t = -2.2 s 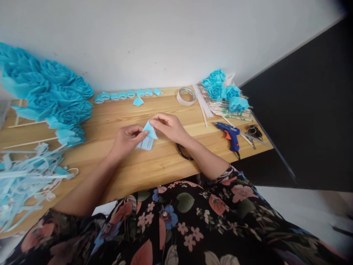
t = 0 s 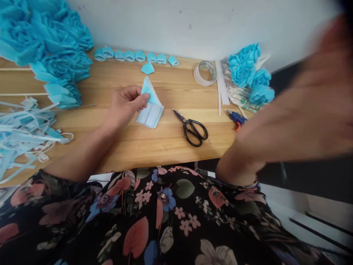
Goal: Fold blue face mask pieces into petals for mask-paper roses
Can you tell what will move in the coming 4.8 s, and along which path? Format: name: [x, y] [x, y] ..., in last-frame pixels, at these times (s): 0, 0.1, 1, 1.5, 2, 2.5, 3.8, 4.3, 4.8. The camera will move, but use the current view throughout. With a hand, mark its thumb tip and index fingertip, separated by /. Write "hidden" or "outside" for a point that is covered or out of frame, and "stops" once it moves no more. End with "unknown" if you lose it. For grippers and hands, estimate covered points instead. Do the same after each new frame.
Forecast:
folded blue mask piece: [150, 92] [150, 93] [158, 106] [153, 96] [150, 93] [155, 101] [159, 100] [157, 102] [152, 94]
left hand: [153, 95]/[144, 104] [152, 94]/[144, 103] [160, 107]/[153, 113] [154, 99]/[147, 107] [150, 94]/[145, 102] [157, 103]/[150, 111] [153, 99]/[149, 104] [159, 103]/[151, 109] [152, 94]/[146, 100]

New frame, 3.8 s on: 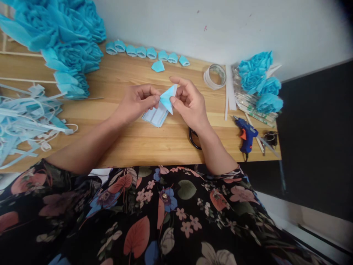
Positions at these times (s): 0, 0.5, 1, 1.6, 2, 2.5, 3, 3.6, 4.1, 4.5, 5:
folded blue mask piece: [168, 99] [166, 101] [162, 92] [161, 92] [161, 91] [163, 92] [159, 89] [163, 92] [164, 93] [163, 95] [165, 102]
left hand: [163, 98]/[158, 102] [169, 102]/[160, 107] [162, 92]/[155, 98] [162, 92]/[154, 99] [162, 92]/[154, 99] [166, 97]/[156, 101] [162, 90]/[154, 98] [166, 96]/[156, 101] [167, 97]/[157, 103] [169, 102]/[158, 107] [171, 109]/[160, 112]
right hand: [168, 98]/[168, 79] [165, 100]/[165, 82] [170, 98]/[165, 86] [168, 99]/[165, 84] [164, 104]/[162, 102] [165, 101]/[166, 102] [163, 107]/[160, 94] [165, 100]/[167, 103] [165, 101]/[164, 86] [166, 100]/[162, 93] [165, 101]/[165, 100]

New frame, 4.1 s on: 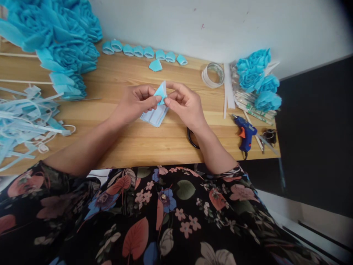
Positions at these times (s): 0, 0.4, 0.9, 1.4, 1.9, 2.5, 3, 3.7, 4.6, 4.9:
folded blue mask piece: [162, 93] [161, 95] [163, 101] [162, 102] [161, 104] [162, 102] [161, 99] stops
left hand: [165, 97]/[155, 103] [167, 102]/[156, 107] [169, 109]/[158, 112] [169, 109]/[157, 112] [170, 105]/[160, 110] [169, 102]/[160, 109] [167, 99]/[158, 105] [166, 99]/[159, 104] [166, 99]/[158, 104] [164, 92]/[158, 106]
right hand: [163, 100]/[162, 86] [163, 100]/[159, 92] [162, 101]/[163, 100] [164, 101]/[162, 100] [166, 101]/[160, 99] [167, 101]/[158, 99] [172, 91]/[166, 95] [163, 100]/[166, 102] stops

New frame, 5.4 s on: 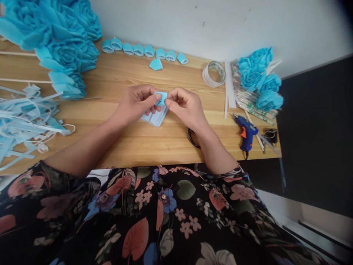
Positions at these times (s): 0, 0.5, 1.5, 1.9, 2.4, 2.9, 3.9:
left hand: [167, 95]/[158, 104] [167, 95]/[159, 105] [167, 101]/[159, 105] [165, 100]/[158, 104] [161, 99]/[154, 102] [159, 97]/[153, 99] [162, 100]/[155, 104]
right hand: [162, 100]/[167, 104] [163, 99]/[168, 104] [164, 95]/[170, 102] [163, 97]/[169, 103] [190, 77]/[186, 82] [188, 117]/[185, 117] [174, 96]/[172, 99]

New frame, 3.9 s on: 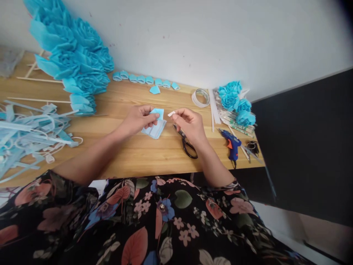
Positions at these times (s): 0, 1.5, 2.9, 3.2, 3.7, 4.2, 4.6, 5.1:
small white tape piece: [172, 114] [162, 118] hidden [163, 119] [163, 119] [163, 120] hidden hidden
left hand: [160, 117]/[155, 120] [164, 118]/[156, 123] [160, 112]/[156, 119] [161, 117]/[156, 123] [165, 123]/[158, 124] [162, 119]/[157, 122] [165, 123]/[158, 125] [161, 116]/[154, 121]
right hand: [171, 114]/[169, 117] [166, 117]/[158, 117] [167, 117]/[157, 115] [170, 114]/[162, 104] [164, 116]/[162, 103] [168, 113]/[163, 104] [165, 114]/[162, 105] [182, 118]/[177, 115]

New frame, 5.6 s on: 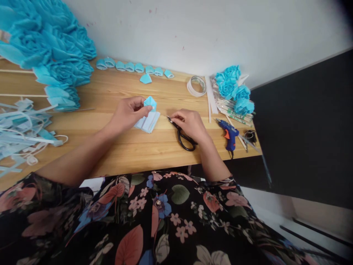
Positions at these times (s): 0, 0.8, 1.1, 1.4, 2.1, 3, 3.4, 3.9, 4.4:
folded blue mask piece: [150, 103] [150, 103] [152, 104] [152, 105] [152, 106] [153, 105] [157, 107] [157, 110] [157, 106]
small white tape piece: [169, 119] [172, 112] [169, 104] [157, 104] [157, 107] [156, 105] [157, 105] [158, 105] [160, 105]
left hand: [153, 108]/[145, 114] [153, 108]/[146, 115] [155, 109]/[149, 115] [154, 112]/[148, 117] [155, 113]/[148, 118] [155, 106]/[149, 117] [157, 113]/[152, 114] [158, 115]/[153, 117] [154, 107]/[149, 113]
right hand: [172, 119]/[170, 121] [174, 114]/[173, 115] [171, 106]/[168, 107] [159, 103]/[155, 105] [161, 106]/[155, 107] [162, 105]/[156, 93] [158, 109]/[154, 96] stops

